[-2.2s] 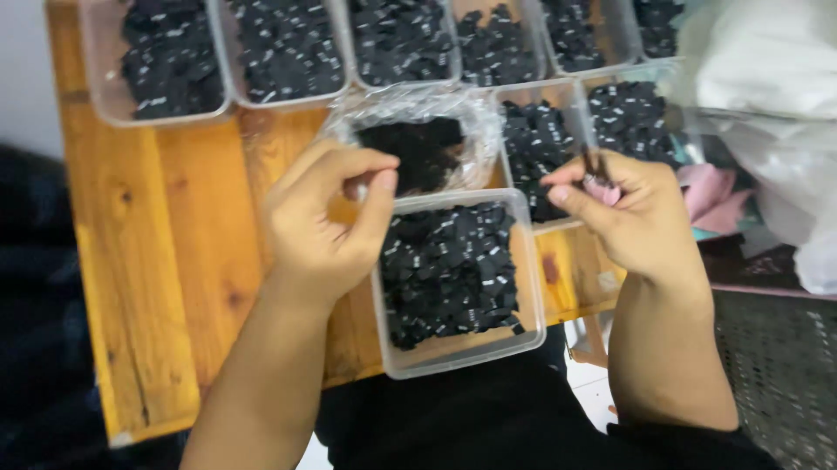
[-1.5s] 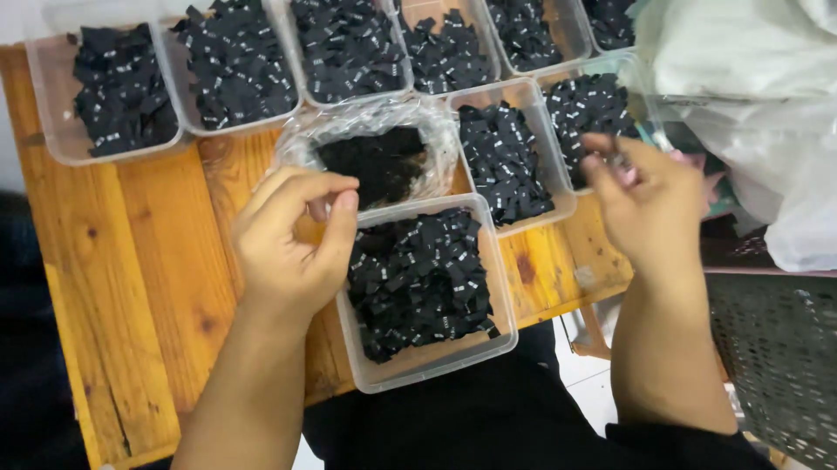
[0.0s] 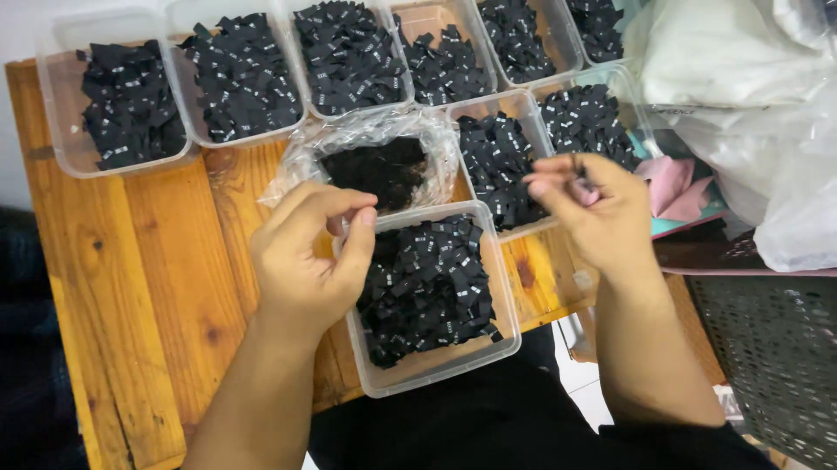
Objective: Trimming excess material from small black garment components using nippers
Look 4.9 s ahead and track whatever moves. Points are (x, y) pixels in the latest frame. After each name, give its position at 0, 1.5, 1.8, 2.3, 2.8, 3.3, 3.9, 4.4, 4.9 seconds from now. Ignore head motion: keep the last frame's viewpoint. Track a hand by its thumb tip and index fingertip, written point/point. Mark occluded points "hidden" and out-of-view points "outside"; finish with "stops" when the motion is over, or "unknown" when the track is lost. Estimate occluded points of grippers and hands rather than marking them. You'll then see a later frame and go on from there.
pink-handled thread nippers: (582, 185) (422, 247) (411, 247) (464, 212) (475, 208) (474, 205) (454, 205) (418, 220) (415, 227)
small black fabric label: hidden hidden hidden (422, 224) (411, 224) (407, 223) (383, 220) (341, 210) (334, 213)
left hand: (364, 204)/(370, 204) (328, 205)/(337, 206) (329, 207)/(339, 209) (378, 233)/(376, 220) (389, 235)/(385, 214) (383, 233)/(385, 219) (381, 226)/(385, 214) (340, 212)/(351, 222) (329, 217)/(349, 222)
right hand: (532, 186)/(537, 167) (431, 258)/(418, 229) (424, 254)/(411, 235) (426, 230)/(434, 239) (433, 231)/(434, 222) (429, 217)/(433, 221) (412, 215)/(414, 218) (415, 228)/(382, 198) (404, 234)/(397, 212)

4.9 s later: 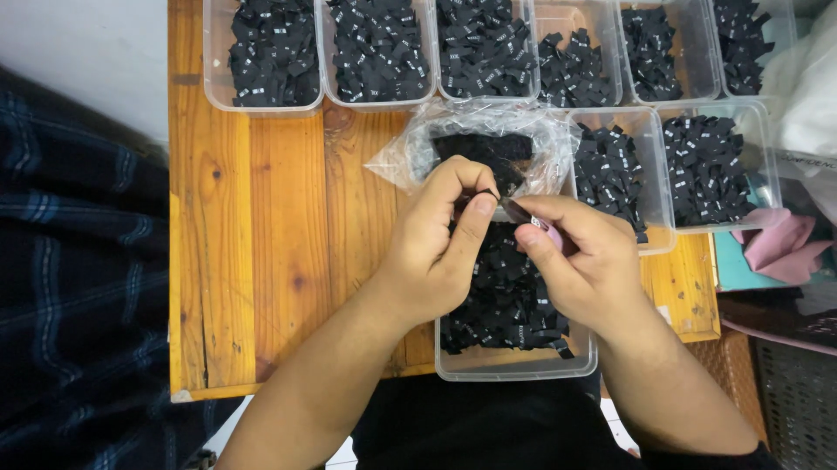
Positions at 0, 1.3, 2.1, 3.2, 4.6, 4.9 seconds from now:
pink-handled thread nippers: (535, 225) (533, 222) (541, 206) (561, 204) stops
small black fabric label: (487, 193) (488, 194) (502, 197) (517, 202) stops
left hand: (485, 196)/(494, 205) (489, 195)/(495, 203) (499, 199)/(510, 192) (512, 211)/(516, 175) (508, 200)/(514, 191) (514, 207)/(520, 195)
right hand: (523, 229)/(518, 205) (518, 227)/(513, 206) (544, 222)/(532, 195) (526, 204)/(520, 193) (523, 204)/(522, 197) (519, 206)/(524, 206)

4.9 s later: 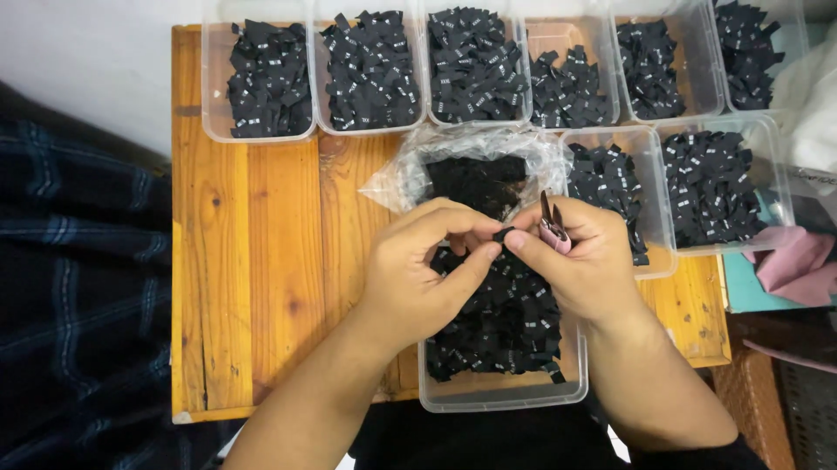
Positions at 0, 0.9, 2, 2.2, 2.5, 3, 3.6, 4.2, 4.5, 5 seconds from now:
pink-handled thread nippers: (553, 231) (555, 227) (551, 234) (553, 233) (557, 231) (571, 154) (597, 82) (508, 292) (452, 282) (492, 258)
left hand: (496, 242)/(500, 232) (493, 244)/(492, 216) (493, 243)/(495, 219) (495, 244)/(496, 224) (492, 243)/(497, 227) (445, 208)/(449, 200) (420, 194)/(424, 182) (363, 176)/(370, 190) (331, 177)/(347, 185) (396, 188)/(399, 194)
right hand: (508, 235)/(513, 234) (522, 233)/(512, 228) (507, 241)/(510, 236) (509, 238)/(511, 234) (512, 237)/(514, 233) (524, 161)/(531, 179) (562, 81)/(543, 92) (474, 300)/(474, 284) (427, 311)/(431, 269) (457, 271)/(454, 257)

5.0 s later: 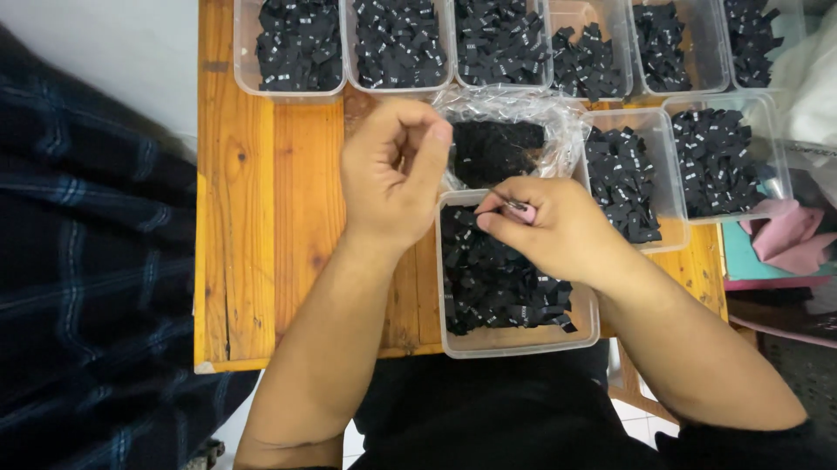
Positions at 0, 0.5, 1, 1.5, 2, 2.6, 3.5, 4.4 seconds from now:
pink-handled thread nippers: (517, 208) (574, 193) (588, 201) (589, 192) (591, 193) (594, 190) stops
small black fabric label: hidden (516, 200) (532, 210) (532, 210) (532, 208) (535, 208) (532, 204) (527, 211)
left hand: (443, 119)/(445, 125) (516, 202)/(521, 183) (527, 210)/(532, 186) (524, 216)/(531, 183) (518, 210)/(530, 182) (512, 208)/(534, 181) (509, 213)/(526, 177) (510, 212)/(523, 174)
right hand: (483, 220)/(479, 208) (530, 209)/(530, 199) (542, 214)/(536, 197) (550, 197)/(547, 205) (549, 200)/(546, 205) (561, 188)/(557, 212) (550, 191)/(539, 188) (538, 201)/(540, 184)

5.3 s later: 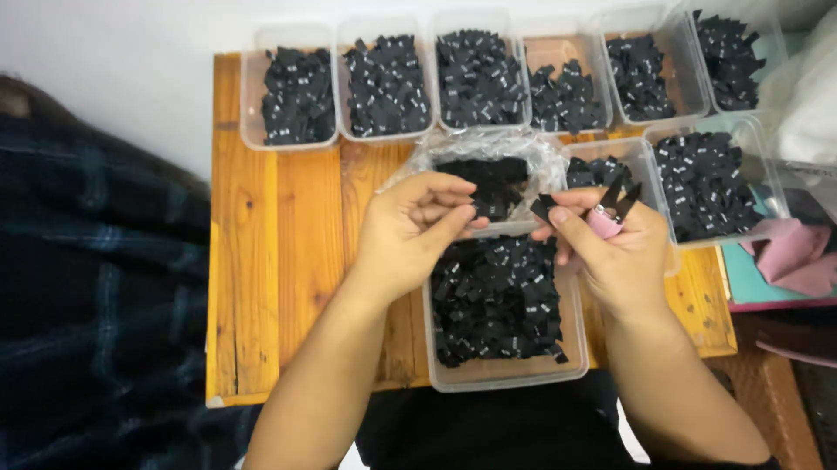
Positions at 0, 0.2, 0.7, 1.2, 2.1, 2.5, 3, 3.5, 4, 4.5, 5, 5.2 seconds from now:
pink-handled thread nippers: (608, 217) (625, 211) (617, 217) (601, 222) (575, 163) (562, 191) (574, 182) (568, 185) (569, 184) (552, 179) (517, 200) (517, 199)
small black fabric label: (481, 209) (472, 165) hidden hidden hidden hidden hidden hidden hidden hidden hidden hidden
small black fabric label: (543, 206) (560, 200) (555, 210) (546, 211) (499, 169) (505, 179) (518, 197) (513, 187) (509, 190) (483, 182) (494, 171) (494, 171)
left hand: (471, 210)/(473, 187) (453, 173)/(451, 150) (488, 88)/(497, 71) (548, 228)/(543, 202) (501, 174)/(508, 161) (502, 178)/(506, 169) (483, 174)/(496, 144) (522, 205)/(509, 180) (503, 195)/(507, 184) (492, 180)/(496, 171) (478, 172)/(484, 169) (482, 171)/(488, 167)
right hand: (553, 211)/(556, 198) (568, 206)/(572, 190) (563, 216)/(566, 201) (556, 215)/(561, 183) (537, 171)/(534, 152) (514, 196)/(512, 171) (530, 191)/(524, 187) (525, 189)/(513, 185) (524, 191)/(514, 188) (574, 168)/(529, 146) (518, 212)/(514, 188) (518, 211)/(514, 192)

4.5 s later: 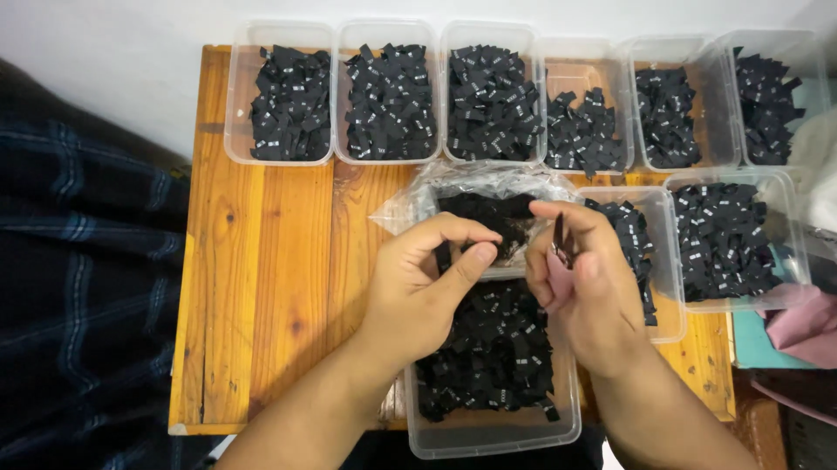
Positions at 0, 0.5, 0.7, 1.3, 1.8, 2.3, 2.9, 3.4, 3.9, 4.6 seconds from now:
pink-handled thread nippers: (560, 258) (517, 259) (517, 260) (520, 263) stops
small black fabric label: (481, 247) (494, 240) (494, 243) (499, 244) (500, 246) (501, 247) (504, 248) (497, 244) (500, 249) (501, 251)
right hand: (586, 257)/(536, 210) (517, 275)/(515, 244) (516, 275)/(515, 251) (517, 273)/(515, 251) (515, 275)/(516, 253) (515, 274)/(515, 253) (516, 273)/(517, 253) (517, 273)/(518, 249) (515, 281)/(518, 254) (513, 281)/(518, 256)

